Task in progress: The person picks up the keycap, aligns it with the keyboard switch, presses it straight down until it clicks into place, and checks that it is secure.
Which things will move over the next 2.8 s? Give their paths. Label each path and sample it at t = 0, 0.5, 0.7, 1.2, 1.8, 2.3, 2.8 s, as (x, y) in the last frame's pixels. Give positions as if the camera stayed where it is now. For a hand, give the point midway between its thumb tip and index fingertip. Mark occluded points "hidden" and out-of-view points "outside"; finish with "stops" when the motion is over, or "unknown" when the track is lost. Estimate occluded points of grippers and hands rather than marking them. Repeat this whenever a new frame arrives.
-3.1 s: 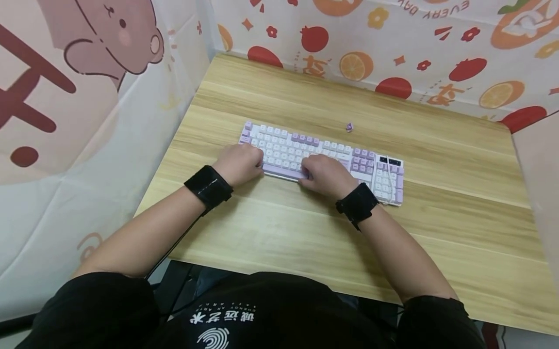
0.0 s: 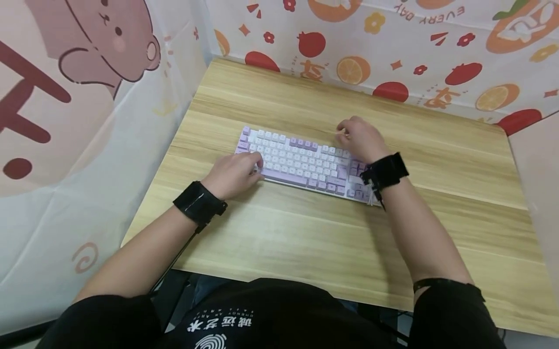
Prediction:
small purple keycap: hidden hidden hidden hidden (305, 157) (304, 173) (290, 191)
left hand: (247, 173) (239, 176) (243, 177) (245, 180) (279, 161) (290, 172) (282, 193)
right hand: (321, 135) (332, 138) (336, 142) (342, 148) (292, 153) (288, 166) (272, 181)

